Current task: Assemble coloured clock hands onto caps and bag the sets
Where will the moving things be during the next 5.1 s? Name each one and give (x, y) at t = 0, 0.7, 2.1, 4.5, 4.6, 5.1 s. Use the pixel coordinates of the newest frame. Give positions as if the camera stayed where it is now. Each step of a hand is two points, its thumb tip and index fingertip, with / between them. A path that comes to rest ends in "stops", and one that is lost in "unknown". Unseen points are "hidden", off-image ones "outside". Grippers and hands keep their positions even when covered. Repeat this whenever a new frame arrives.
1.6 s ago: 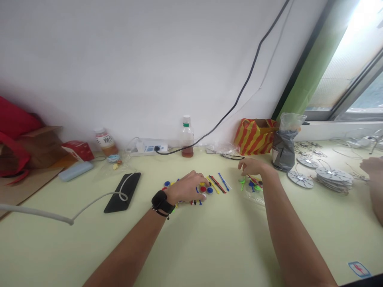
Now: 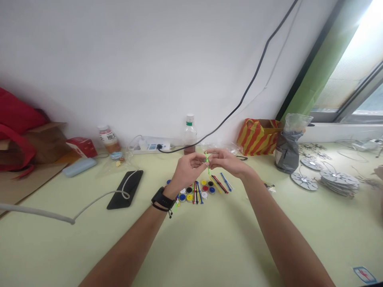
clear plastic bag: (270, 189) (270, 189) (270, 189) (243, 176) (241, 173) (259, 148)
green cap: (206, 159) (208, 168) (214, 199) stops
green clock hand: (208, 163) (211, 162) hidden (222, 194) stops
left hand: (210, 165)/(208, 160) (210, 172)/(212, 169) (218, 200)/(218, 195) (206, 174)/(208, 171) (206, 174)/(207, 172) (208, 178)/(209, 176)
right hand: (208, 163)/(205, 154) (213, 171)/(212, 168) unknown

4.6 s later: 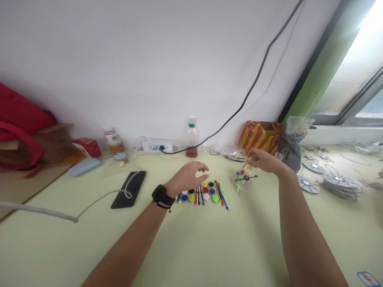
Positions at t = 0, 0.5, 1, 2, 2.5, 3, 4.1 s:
clear plastic bag: (243, 175) (261, 150) (234, 149) stops
blue cap: hidden hidden hidden (237, 183) (237, 178) (228, 187) (224, 193)
blue clock hand: hidden hidden hidden (231, 180) (232, 173) (224, 176) (231, 188)
left hand: (209, 175)/(209, 173) (210, 179)/(211, 177) (230, 201)/(232, 198) (233, 205)/(234, 197) (223, 200)/(223, 187) (226, 188)/(228, 174) (222, 195)/(222, 193)
right hand: (247, 163)/(249, 161) (268, 149)/(262, 145) unknown

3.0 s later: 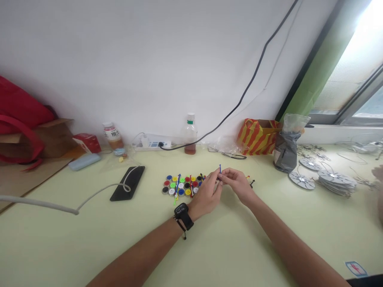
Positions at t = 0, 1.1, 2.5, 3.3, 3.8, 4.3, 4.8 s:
blue clock hand: (220, 171) (226, 182) stops
red cap: hidden hidden (248, 172) (222, 179) (222, 190) hidden hidden
red clock hand: hidden hidden (246, 175) (224, 174) (228, 168) (228, 175) (228, 175)
green cap: hidden hidden (238, 184) (238, 184) (238, 184) (238, 184) (230, 176)
green clock hand: hidden hidden (238, 185) (238, 185) (238, 185) (238, 185) (231, 174)
left hand: (222, 183)/(224, 169) (219, 190)/(218, 188) (216, 191)/(219, 182) (220, 185)/(225, 182) (224, 192)/(225, 194) (222, 192)/(223, 190) (225, 190)/(228, 177)
right hand: (219, 176)/(221, 178) (238, 174)/(234, 172) (250, 173)/(246, 171) (223, 183)/(222, 180) (233, 174)/(225, 167) (244, 180)/(239, 180) (235, 177)/(236, 177)

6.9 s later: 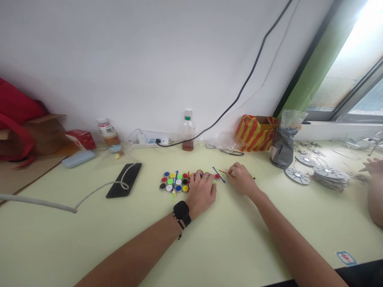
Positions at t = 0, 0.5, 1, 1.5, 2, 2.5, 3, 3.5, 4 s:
yellow cap: hidden hidden hidden (243, 183) (246, 169) (225, 175) (220, 175) (221, 179) (222, 192)
yellow clock hand: hidden hidden hidden (239, 184) (241, 168) (219, 171) (219, 172) (221, 184) (228, 166)
left hand: (215, 185)/(217, 179) (216, 186)/(220, 178) (214, 186)/(221, 178) (211, 186)/(219, 178) (213, 183)/(216, 176) (211, 185)/(216, 177) (218, 183)/(220, 174) (222, 184)/(225, 178) (226, 195)/(225, 195)
right hand: (230, 175)/(229, 177) (228, 175)/(226, 176) (227, 177)/(224, 178) (241, 179)/(237, 180) (236, 170)/(236, 172) (222, 176)/(222, 182) (219, 175)/(220, 180) (223, 182)/(221, 181) (231, 169)/(224, 168)

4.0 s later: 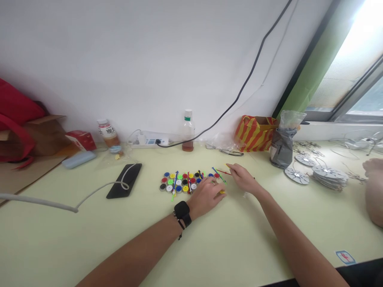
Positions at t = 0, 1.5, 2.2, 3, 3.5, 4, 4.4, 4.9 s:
yellow cap: (222, 192) (217, 180) stops
yellow clock hand: (228, 166) (222, 177) stops
white cap: hidden (240, 183) (220, 175) (216, 180) (216, 181) (214, 188) (210, 185) (210, 185)
white clock hand: hidden (235, 182) (219, 180) (217, 178) (233, 164) (228, 172) (227, 176) (227, 176)
black cap: hidden (250, 178) (221, 185) hidden hidden hidden hidden (217, 176)
black clock hand: hidden (247, 179) (222, 192) (231, 195) (243, 184) (235, 183) (228, 182) (219, 181)
left hand: (226, 195)/(225, 195) (212, 170)/(213, 169) (224, 177)/(221, 176) (217, 184)/(216, 183) (221, 185)/(216, 184) (216, 190)/(219, 184) (216, 179)/(217, 174) (220, 179)/(224, 178)
right hand: (231, 169)/(224, 168) (241, 184)/(241, 185) (220, 175)/(220, 177) (219, 184)/(220, 181) (234, 165)/(232, 165) (232, 175)/(231, 176) (236, 166)/(230, 164) (226, 163)/(217, 162)

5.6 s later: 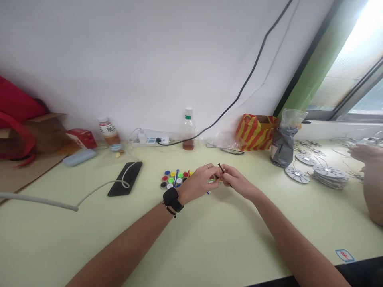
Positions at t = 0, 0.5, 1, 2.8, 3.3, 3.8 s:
black cap: (218, 176) (219, 182) (220, 188) (217, 183) (217, 183) hidden
black clock hand: (221, 169) (231, 169) (232, 171) (224, 178) (224, 178) hidden
left hand: (218, 181)/(221, 181) (223, 192)/(223, 196) (220, 190)/(225, 185) (205, 173)/(204, 159) (184, 159)/(187, 155) (171, 180)/(174, 168)
right hand: (223, 177)/(222, 177) (235, 169)/(231, 170) (234, 173)/(231, 174) (256, 164)/(251, 156) unknown

